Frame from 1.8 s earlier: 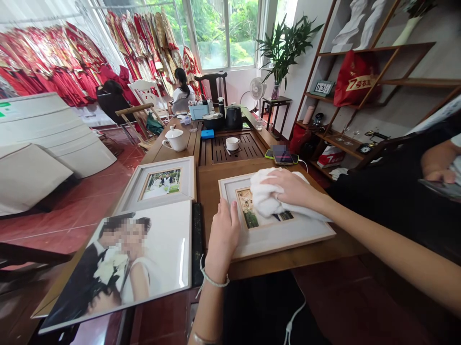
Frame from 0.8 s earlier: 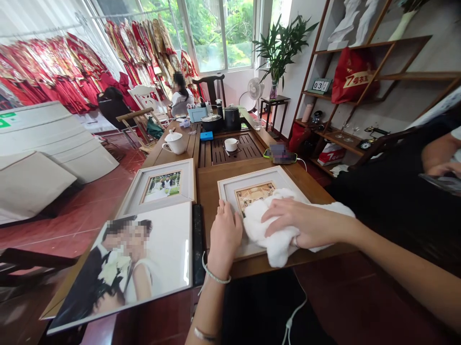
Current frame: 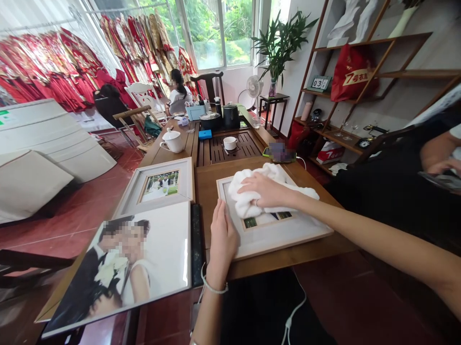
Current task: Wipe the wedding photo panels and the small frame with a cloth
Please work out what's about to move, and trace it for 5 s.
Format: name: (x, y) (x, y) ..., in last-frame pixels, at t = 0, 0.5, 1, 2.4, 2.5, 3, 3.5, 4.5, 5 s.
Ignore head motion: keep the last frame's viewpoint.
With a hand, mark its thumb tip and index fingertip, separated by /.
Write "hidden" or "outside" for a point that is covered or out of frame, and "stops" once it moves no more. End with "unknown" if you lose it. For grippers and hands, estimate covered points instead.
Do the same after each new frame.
white cloth: (259, 190) (312, 200) (278, 176) (271, 174) (261, 178) (251, 201) (283, 232) (284, 183) (285, 196)
right hand: (257, 200)/(240, 195) (300, 209)/(281, 206) (268, 176)/(256, 170) (260, 174)/(251, 168) (250, 178)/(240, 174) (254, 206)/(239, 210) (282, 249)/(265, 253) (274, 192)/(256, 184) (286, 206)/(268, 197)

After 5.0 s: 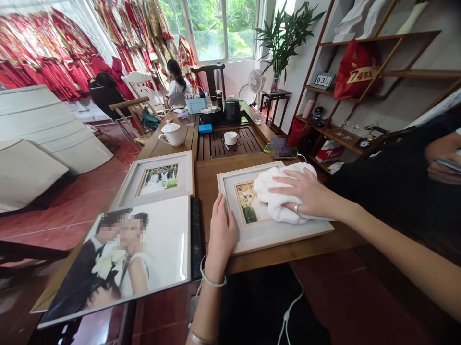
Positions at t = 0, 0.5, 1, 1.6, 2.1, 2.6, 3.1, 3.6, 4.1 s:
white cloth: (285, 193) (257, 197) (289, 192) (249, 192) (267, 211) (313, 216) (280, 182) (297, 205) (281, 174)
left hand: (229, 210)/(227, 195) (228, 211)/(227, 195) (229, 210)/(226, 195) (223, 201)/(231, 197) (231, 194)/(234, 203) (238, 206)/(228, 194) (237, 208)/(230, 194) (229, 209)/(229, 193) (229, 210)/(230, 194)
right hand: (285, 202)/(268, 193) (247, 214)/(237, 200) (281, 203)/(274, 195) (237, 210)/(226, 190) (258, 242)/(239, 243) (299, 227)/(283, 222) (258, 183)/(254, 172) (286, 215)/(266, 197) (262, 168)/(260, 154)

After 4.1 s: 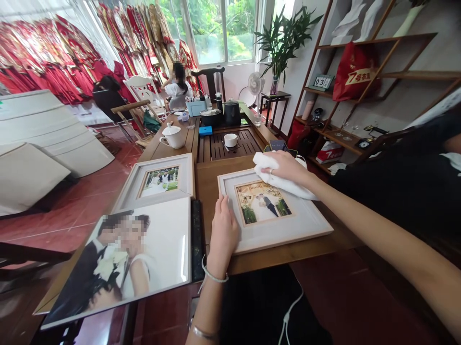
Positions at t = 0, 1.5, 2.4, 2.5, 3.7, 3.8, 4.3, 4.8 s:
white cloth: (281, 175) (285, 175) (311, 200) (299, 186) (268, 216) (262, 206) (273, 226) (290, 196)
left hand: (229, 212)/(230, 195) (227, 211)/(231, 202) (228, 211)/(232, 203) (228, 211)/(233, 203) (230, 197)/(230, 199) (229, 195)/(230, 200) (237, 199)/(236, 200) (239, 209)/(231, 197)
right hand: (262, 169)/(260, 156) (271, 184)/(255, 169) (310, 209)/(287, 195) (296, 190)/(280, 176) (269, 230)/(245, 220) (256, 220)/(238, 207) (281, 245)/(252, 255) (292, 198)/(273, 190)

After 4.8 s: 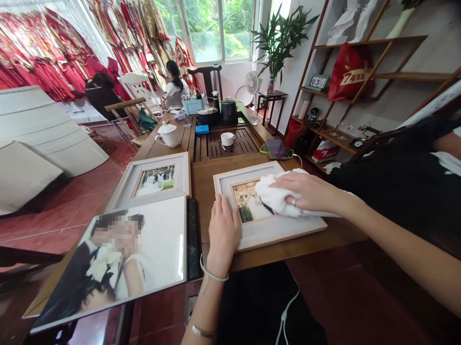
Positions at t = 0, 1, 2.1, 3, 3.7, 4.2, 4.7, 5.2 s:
white cloth: (285, 195) (292, 180) (253, 206) (307, 215) (275, 171) (276, 200) (278, 171) (259, 201)
left hand: (236, 208)/(227, 196) (226, 214)/(226, 196) (219, 209)/(219, 192) (227, 209)/(222, 193) (226, 211)/(221, 193) stops
right hand: (287, 196)/(269, 189) (282, 182)/(269, 171) (257, 216)/(232, 208) (320, 222)/(288, 217) (269, 175)/(254, 164) (277, 208)/(252, 202) (268, 172)/(256, 160) (247, 227)/(229, 204)

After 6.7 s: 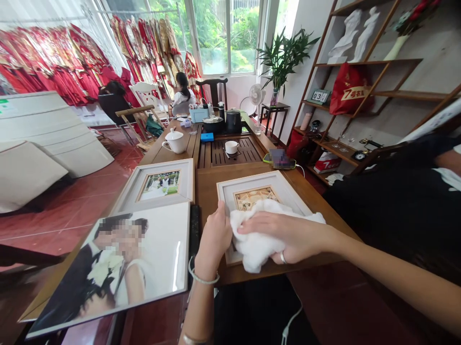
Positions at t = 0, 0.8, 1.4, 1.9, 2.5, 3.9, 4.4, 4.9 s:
white cloth: (267, 232) (302, 224) (276, 184) (274, 212) (262, 197) (242, 186) (251, 215) (276, 243)
left hand: (223, 217)/(227, 206) (233, 219)/(224, 202) (231, 217)/(225, 202) (226, 218)/(223, 202) (225, 223)/(223, 201) (224, 222)/(221, 201) (222, 209)/(224, 203) (229, 211)/(229, 204)
right hand: (270, 257)/(236, 237) (296, 238)/(277, 215) (258, 190)/(248, 172) (270, 235)/(250, 217) (248, 211)/(232, 193) (237, 202)/(218, 190) (251, 234)/(229, 214) (280, 276)/(244, 258)

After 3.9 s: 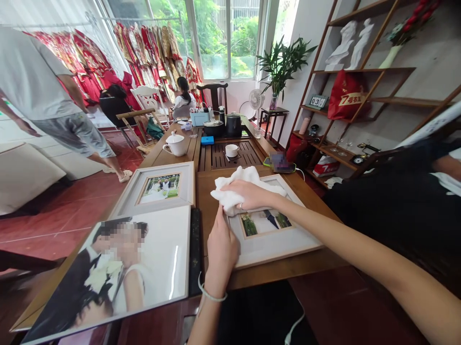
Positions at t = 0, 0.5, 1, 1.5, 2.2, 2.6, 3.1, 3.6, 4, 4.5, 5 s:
white cloth: (243, 190) (252, 219) (278, 248) (313, 211) (257, 193) (278, 221) (281, 190) (271, 213) (287, 201) (249, 192) (260, 224)
left hand: (225, 226)/(222, 204) (223, 213)/(225, 207) (230, 215)/(230, 208) (237, 220)/(222, 206) (229, 222)/(221, 205) (228, 226)/(220, 205) (227, 223)/(220, 204) (228, 217)/(222, 198) (225, 219)/(233, 206) (226, 212)/(226, 201) (224, 203)/(226, 206)
right hand: (238, 205)/(219, 193) (253, 239)/(230, 218) (283, 282)/(246, 263) (304, 219)/(284, 202) (247, 205)/(231, 191) (278, 238)/(254, 223) (275, 194)/(266, 176) (267, 228)/(247, 211) (276, 206)/(266, 189) (238, 204)/(225, 187) (253, 243)/(231, 221)

